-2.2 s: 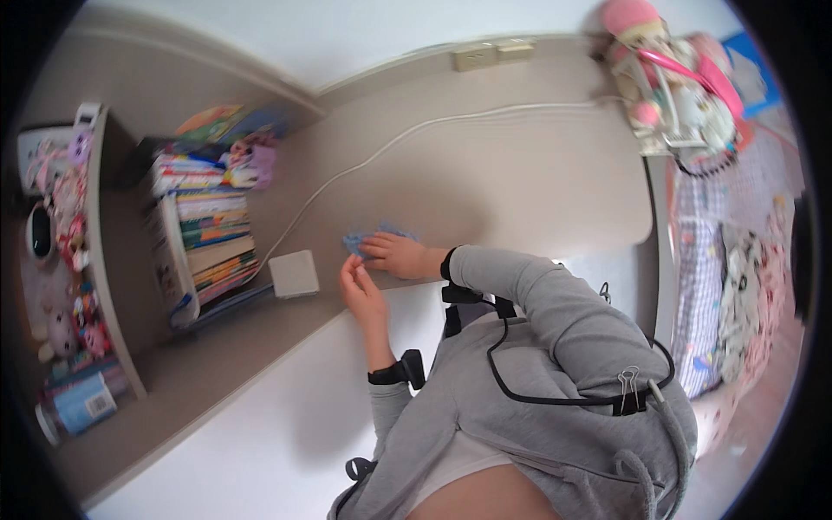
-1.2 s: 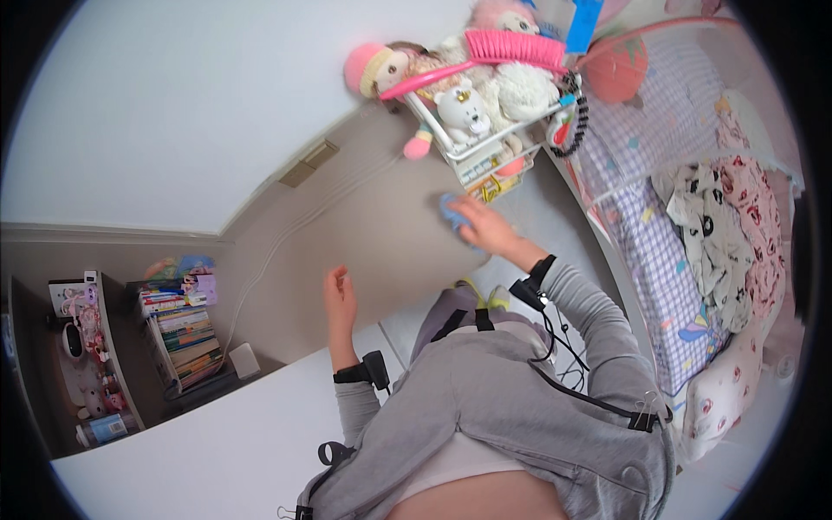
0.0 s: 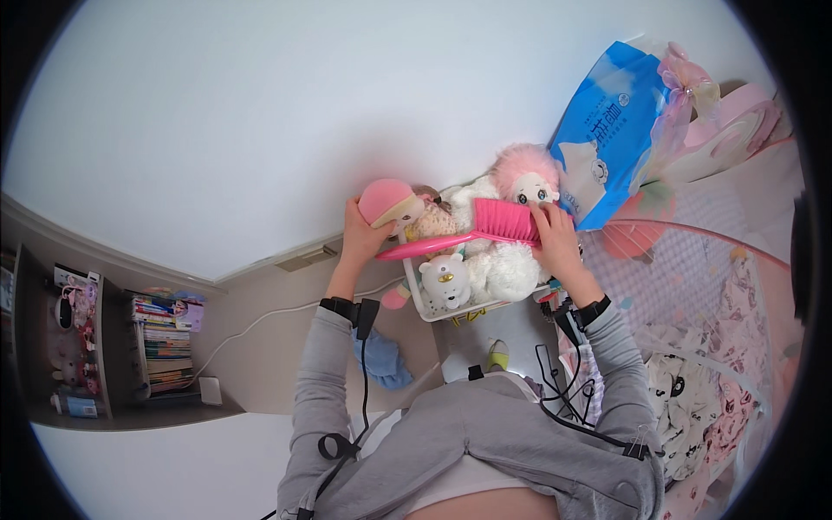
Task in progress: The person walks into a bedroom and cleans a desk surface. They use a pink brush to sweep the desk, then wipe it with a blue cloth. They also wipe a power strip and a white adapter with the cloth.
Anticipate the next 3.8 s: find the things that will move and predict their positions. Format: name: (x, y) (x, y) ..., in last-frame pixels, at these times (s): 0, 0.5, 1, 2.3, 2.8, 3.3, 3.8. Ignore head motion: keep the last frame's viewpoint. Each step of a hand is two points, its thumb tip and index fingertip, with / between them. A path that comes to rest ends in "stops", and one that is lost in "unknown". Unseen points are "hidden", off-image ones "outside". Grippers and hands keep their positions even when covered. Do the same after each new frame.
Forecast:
pink brush: (481, 227) (482, 230) (483, 234) (381, 310) (311, 350) (333, 332) (338, 318)
doll with pink hat: (413, 214) (430, 196) stops
left hand: (391, 220)/(365, 196) (417, 187)/(392, 148) (410, 204)/(382, 159) (349, 345)/(343, 333) (318, 387)/(312, 382) (330, 365)/(326, 360) (328, 351)/(323, 346)
right hand: (536, 244)/(533, 206) (540, 244)/(542, 214) (540, 252)/(545, 225) (434, 321)/(418, 294) (458, 336)/(451, 329) (453, 347)/(445, 342) (394, 377)/(382, 361)

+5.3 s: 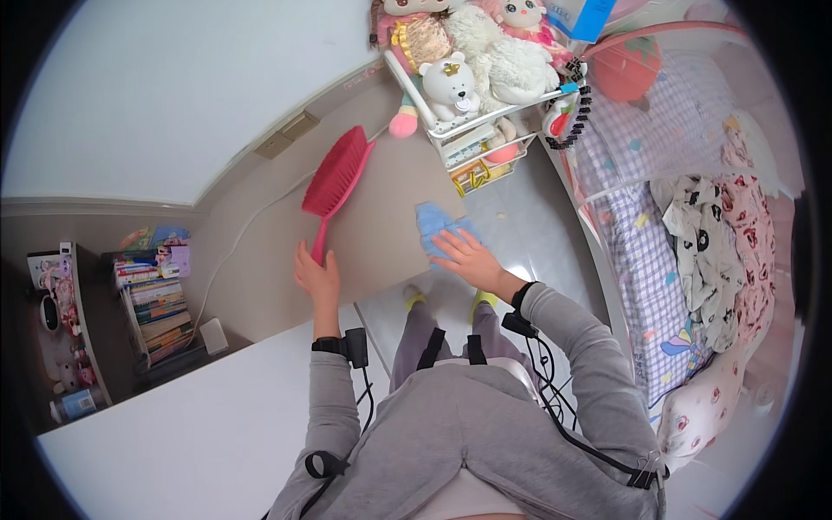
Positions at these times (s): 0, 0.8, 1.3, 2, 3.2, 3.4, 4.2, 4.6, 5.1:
blue cloth: (441, 229) (425, 234) (314, 291) (291, 302) (447, 196) (438, 198) (423, 195) (440, 226) (478, 218)
left hand: (329, 253)/(302, 242) (263, 297)/(243, 286) (289, 352)/(270, 343) (281, 332)/(264, 318) (431, 216)/(428, 191) (430, 218)/(426, 193) (428, 221)/(420, 196) (425, 222)/(418, 197) (430, 218)/(429, 195)
right hand: (457, 265)/(433, 257) (447, 266)/(416, 249) (343, 309)/(320, 312) (319, 317)/(300, 317) (445, 204)/(441, 184) (443, 185)/(426, 184) (423, 217)/(416, 195) (438, 240)/(431, 222) (473, 224)/(468, 205)

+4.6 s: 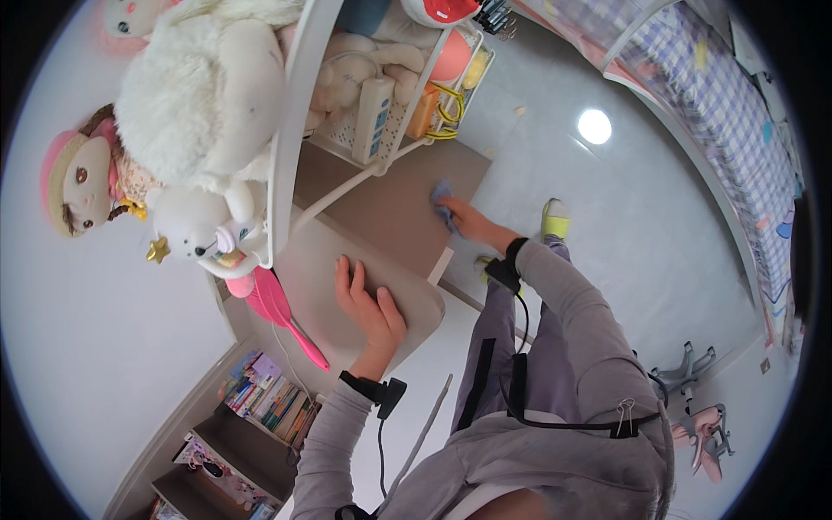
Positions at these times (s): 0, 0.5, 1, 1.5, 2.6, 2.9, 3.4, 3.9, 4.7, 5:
blue cloth: (443, 204) (450, 226) (440, 251) (543, 192) (635, 125) (564, 78) (455, 254) (527, 141) (379, 279) (340, 295)
white power strip with blue sockets: (373, 120) (373, 120) (373, 120) (373, 120) (447, 175) (475, 198) (472, 299) (404, 299) (408, 340) (399, 330)
left hand: (383, 289)/(356, 264) (388, 275)/(367, 250) (396, 264)/(377, 241) (398, 262)/(374, 241) (411, 107)/(376, 88) (474, 164)/(444, 144) (497, 265)/(472, 205) (388, 267)/(382, 198) (396, 320)/(359, 236) (344, 292)/(346, 213)
right hand: (452, 219)/(431, 204) (449, 239)/(429, 211) (438, 257)/(431, 221) (542, 183)/(554, 143) (636, 121)/(626, 75) (567, 80)/(536, 11) (495, 266)/(444, 269) (560, 114)/(486, 30) (342, 302)/(317, 213) (324, 297)/(223, 190)

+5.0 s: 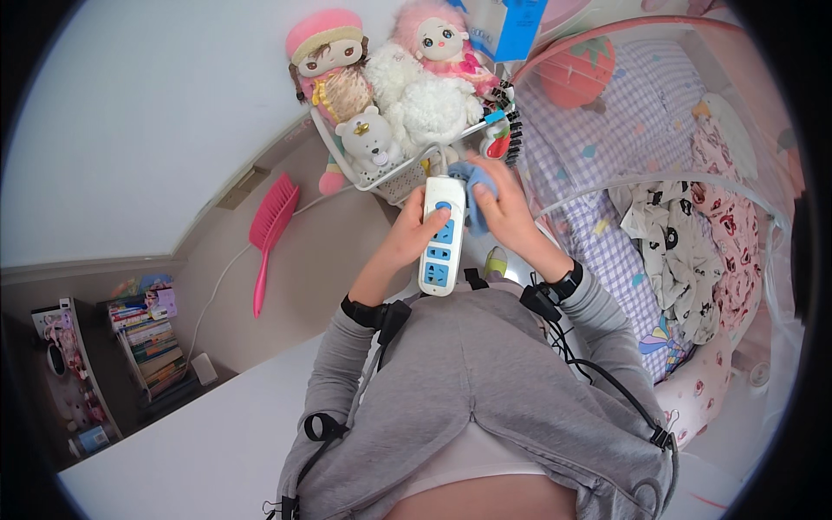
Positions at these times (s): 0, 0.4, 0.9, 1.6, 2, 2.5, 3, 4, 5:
blue cloth: (477, 191) (462, 186) (458, 191) (455, 159) (438, 212) (438, 227) (500, 227) (456, 221) (473, 221)
white power strip with blue sockets: (442, 237) (442, 210) (436, 195) (430, 212) (423, 211) (427, 202) (418, 220) (421, 231) (428, 235)
left hand: (443, 205)/(444, 188) (419, 163)/(437, 165) (408, 151)/(431, 155) (403, 165)/(439, 174) (395, 164)/(432, 171) (392, 157)/(430, 160) (391, 169)/(433, 177) (400, 180)/(433, 190) (406, 181)/(439, 196)
right hand: (474, 189)/(471, 153) (463, 218)/(450, 196) (465, 216)/(445, 196) (465, 178)/(447, 152) (441, 219)/(418, 202) (445, 248)/(421, 233) (493, 228)/(491, 216) (447, 215)/(434, 177) (469, 214)/(450, 172)

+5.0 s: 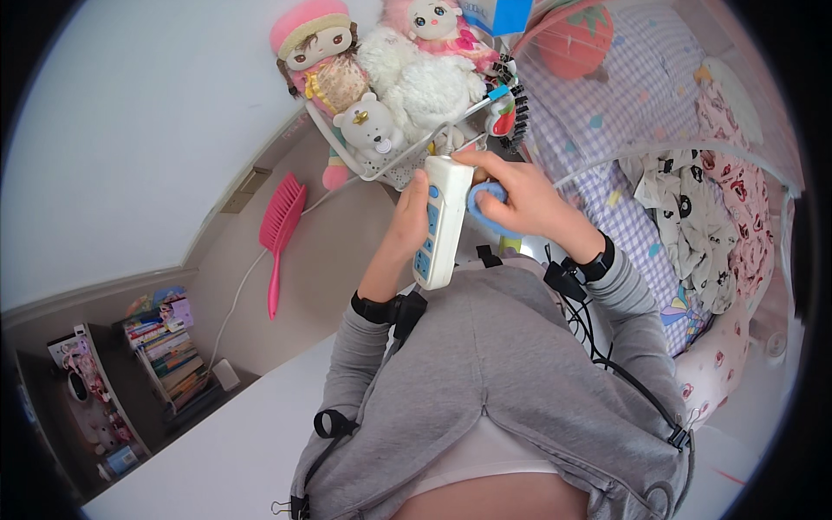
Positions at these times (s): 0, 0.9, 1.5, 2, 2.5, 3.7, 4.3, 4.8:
blue cloth: (487, 205) (472, 207) (471, 203) (480, 165) (487, 179) (495, 178) (488, 189) (495, 201)
white power strip with blue sockets: (441, 222) (438, 223) (437, 221) (450, 218) (465, 196) (451, 216) (448, 222) (441, 227)
left hand: (413, 169)/(448, 180) (409, 168)/(446, 177) (410, 167)/(445, 180) (421, 155)/(447, 164) (425, 150)/(448, 141) (427, 171)/(459, 164) (435, 176)/(462, 171) (426, 182)/(455, 176)
right hand: (482, 198)/(458, 155) (463, 203)/(450, 167) (464, 199)/(451, 165) (468, 160)/(480, 137) (475, 181)/(491, 164) (482, 175)/(470, 141) (477, 181)/(463, 157) (480, 194)/(458, 163)

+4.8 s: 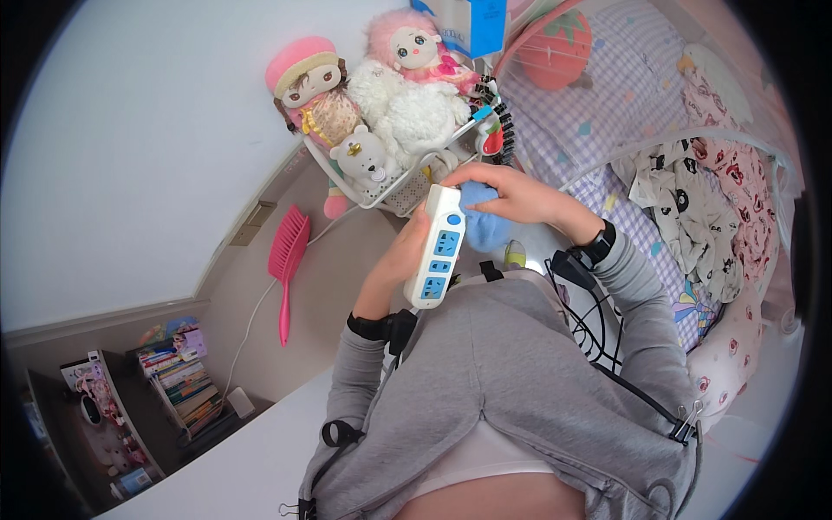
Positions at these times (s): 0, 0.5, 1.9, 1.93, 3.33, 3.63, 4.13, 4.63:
blue cloth: (484, 217) (483, 202) (473, 220) (473, 220) (484, 163) (476, 154) (479, 174) (469, 181)
white power strip with blue sockets: (437, 247) (446, 231) (441, 231) (441, 231) (452, 222) (457, 207) (461, 204) (459, 151)
left hand: (418, 205)/(448, 198) (458, 224)/(444, 178) (458, 240)/(445, 191) (456, 239)/(443, 191) (450, 223)/(447, 212) (423, 190)/(462, 185) (415, 188)/(467, 191) (430, 158)/(475, 169)
right hand: (469, 212)/(446, 185) (468, 191)/(465, 162) (450, 196)/(444, 180) (451, 196)/(444, 181) (479, 151)/(485, 128) (470, 196)/(462, 180) (474, 177)/(465, 159) (465, 236)/(453, 216)

